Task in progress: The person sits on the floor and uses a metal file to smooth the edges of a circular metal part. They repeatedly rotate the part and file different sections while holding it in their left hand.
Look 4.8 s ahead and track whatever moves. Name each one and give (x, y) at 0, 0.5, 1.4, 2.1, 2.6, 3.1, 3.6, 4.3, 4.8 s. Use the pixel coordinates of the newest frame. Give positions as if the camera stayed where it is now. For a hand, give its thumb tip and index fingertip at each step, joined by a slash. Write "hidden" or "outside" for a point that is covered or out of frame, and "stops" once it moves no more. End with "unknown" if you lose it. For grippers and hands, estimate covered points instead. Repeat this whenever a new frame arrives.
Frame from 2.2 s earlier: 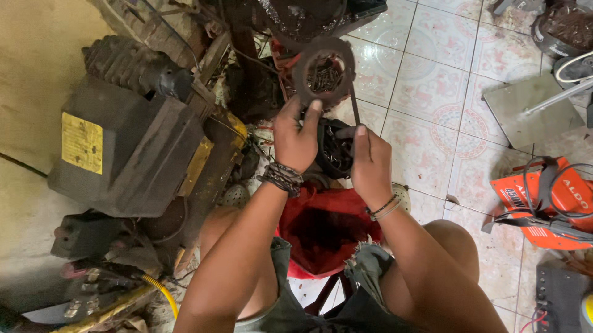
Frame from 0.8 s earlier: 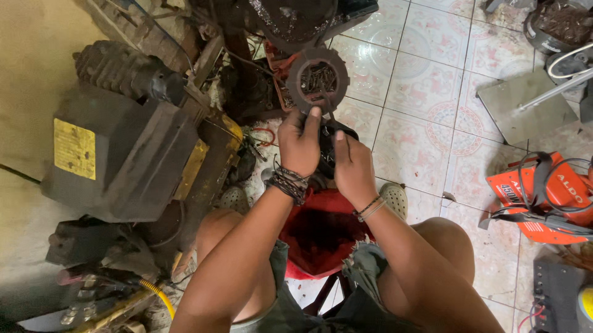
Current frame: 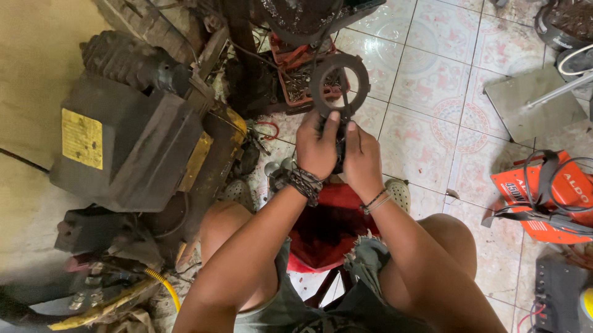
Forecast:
dark toothed metal ring (clutch plate): (339, 86) (305, 62) (302, 60) (312, 66) (279, 51) (360, 93) (350, 92) (348, 101) (328, 90)
thin metal file (hacksaw blade): (348, 115) (334, 121) (333, 122) (333, 123) (340, 120) (391, 123) (388, 125) (387, 128) (365, 114)
left hand: (334, 110)/(338, 111) (308, 93)/(310, 87) (298, 91)/(309, 92) (308, 93)/(317, 99) (277, 83)/(288, 83) (339, 105)/(348, 112) (326, 102)/(334, 105) (353, 126)/(357, 118) (341, 116)/(340, 113)
right hand: (357, 123)/(340, 151) (344, 129)/(336, 158) (346, 132)/(329, 148) (342, 131)/(336, 158) (352, 128)/(333, 146) (382, 106)/(375, 119) (386, 108)/(375, 118) (379, 108)/(373, 114) (362, 121)/(350, 128)

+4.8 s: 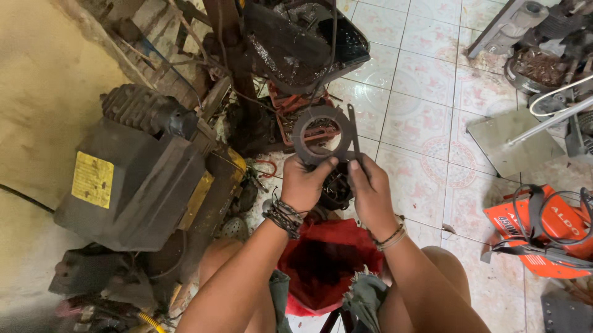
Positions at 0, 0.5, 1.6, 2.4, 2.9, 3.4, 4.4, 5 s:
thin metal file (hacksaw blade): (357, 155) (341, 158) stops
left hand: (335, 158)/(334, 154) (323, 147)/(328, 142) (325, 150)/(330, 148) (323, 150)/(327, 148) (326, 154)/(330, 152) stops
right hand: (355, 162)/(343, 168) (355, 169)/(338, 164) (354, 165)/(339, 179) (349, 167)/(341, 184) stops

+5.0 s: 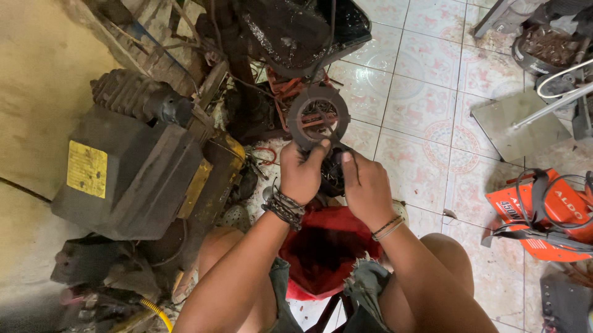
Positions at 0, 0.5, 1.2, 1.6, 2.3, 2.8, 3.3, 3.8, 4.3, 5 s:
dark toothed metal ring (clutch plate): (318, 118) (322, 121) (324, 123) (319, 118) (317, 118) (323, 121) (320, 120) (311, 115) (288, 101) (298, 106)
left hand: (322, 138)/(331, 136) (327, 145)/(331, 145) (330, 141)/(335, 142) (322, 138)/(331, 133) (322, 137)/(330, 135) (327, 142)/(333, 140) (324, 142)/(331, 141) (320, 137)/(322, 137) (294, 124)/(301, 124) (304, 127)/(309, 125)

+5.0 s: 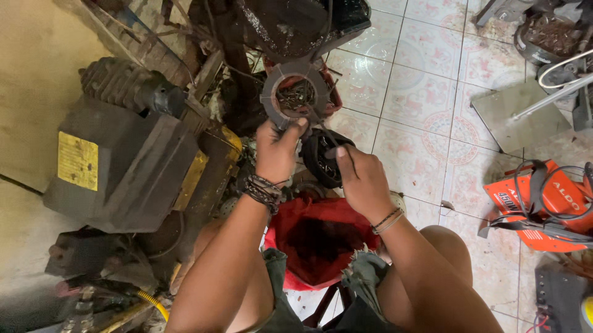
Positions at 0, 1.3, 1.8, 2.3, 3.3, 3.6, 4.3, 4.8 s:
dark toothed metal ring (clutch plate): (295, 95) (301, 100) (264, 83) (310, 102) (282, 89) (283, 90) (303, 98) (291, 94)
left hand: (301, 117)/(307, 115) (304, 121)/(313, 116) (273, 110)/(278, 109) (309, 122)/(315, 119) (288, 112)/(294, 118) (288, 110)/(294, 118) (308, 119)/(313, 118) (297, 115)/(302, 111)
right hand: (346, 147)/(340, 170) (344, 146)/(340, 172) (344, 157)/(345, 182) (357, 143)/(337, 151) (337, 149)/(334, 169) (340, 149)/(337, 170) (355, 143)/(345, 169) (343, 146)/(340, 175)

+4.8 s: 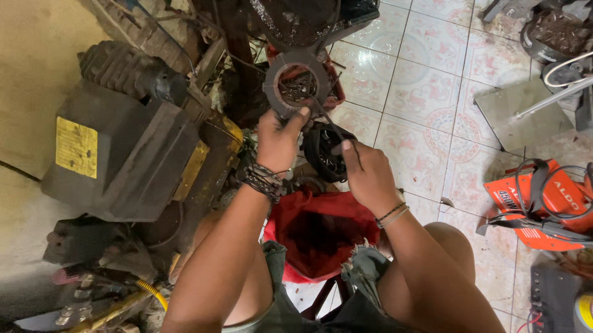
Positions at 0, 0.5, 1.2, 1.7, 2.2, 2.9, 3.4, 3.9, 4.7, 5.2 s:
dark toothed metal ring (clutch plate): (296, 84) (296, 85) (275, 79) (291, 80) (294, 82) (290, 80) (316, 91) (305, 87) (330, 102) (295, 82)
thin metal file (hacksaw blade): (340, 135) (339, 136) (334, 142) (341, 137) (341, 137) (345, 135) (352, 132) (343, 134) (346, 128) (337, 135)
left hand: (302, 107)/(308, 102) (302, 104)/(310, 105) (284, 104)/(292, 106) (297, 106)/(303, 100) (299, 105)/(304, 98) (295, 104)/(302, 97) (312, 108)/(320, 106) (312, 106)/(317, 113) (331, 128)/(334, 128) (302, 109)/(307, 106)
right hand: (348, 139)/(344, 169) (348, 141)/(342, 169) (341, 148)/(343, 174) (347, 143)/(345, 171) (346, 142)/(343, 169) (354, 141)/(348, 164) (361, 134)/(351, 160) (352, 137)/(343, 166) (357, 137)/(348, 165) (346, 140)/(342, 170)

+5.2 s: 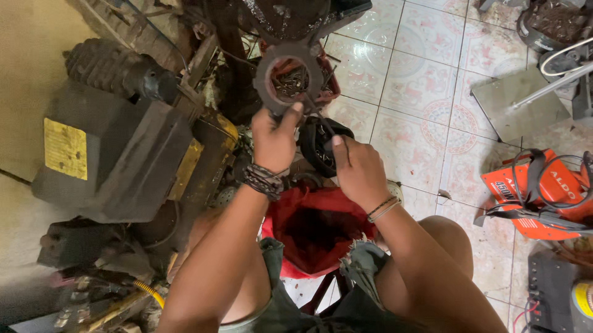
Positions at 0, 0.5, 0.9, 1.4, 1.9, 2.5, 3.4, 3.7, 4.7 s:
dark toothed metal ring (clutch plate): (288, 78) (283, 77) (322, 94) (296, 84) (305, 89) (297, 83) (275, 74) (277, 77) (294, 81)
left hand: (295, 105)/(301, 101) (288, 103)/(296, 98) (313, 111)/(318, 101) (303, 102)/(309, 100) (313, 108)/(316, 109) (307, 109)/(310, 108) (283, 99)/(290, 95) (286, 103)/(292, 100) (297, 106)/(302, 98)
right hand: (341, 135)/(338, 165) (351, 132)/(343, 160) (347, 125)/(340, 154) (347, 131)/(339, 160) (344, 129)/(339, 158) (342, 132)/(336, 161) (338, 135)/(338, 165) (337, 132)/(337, 162) (350, 128)/(337, 156)

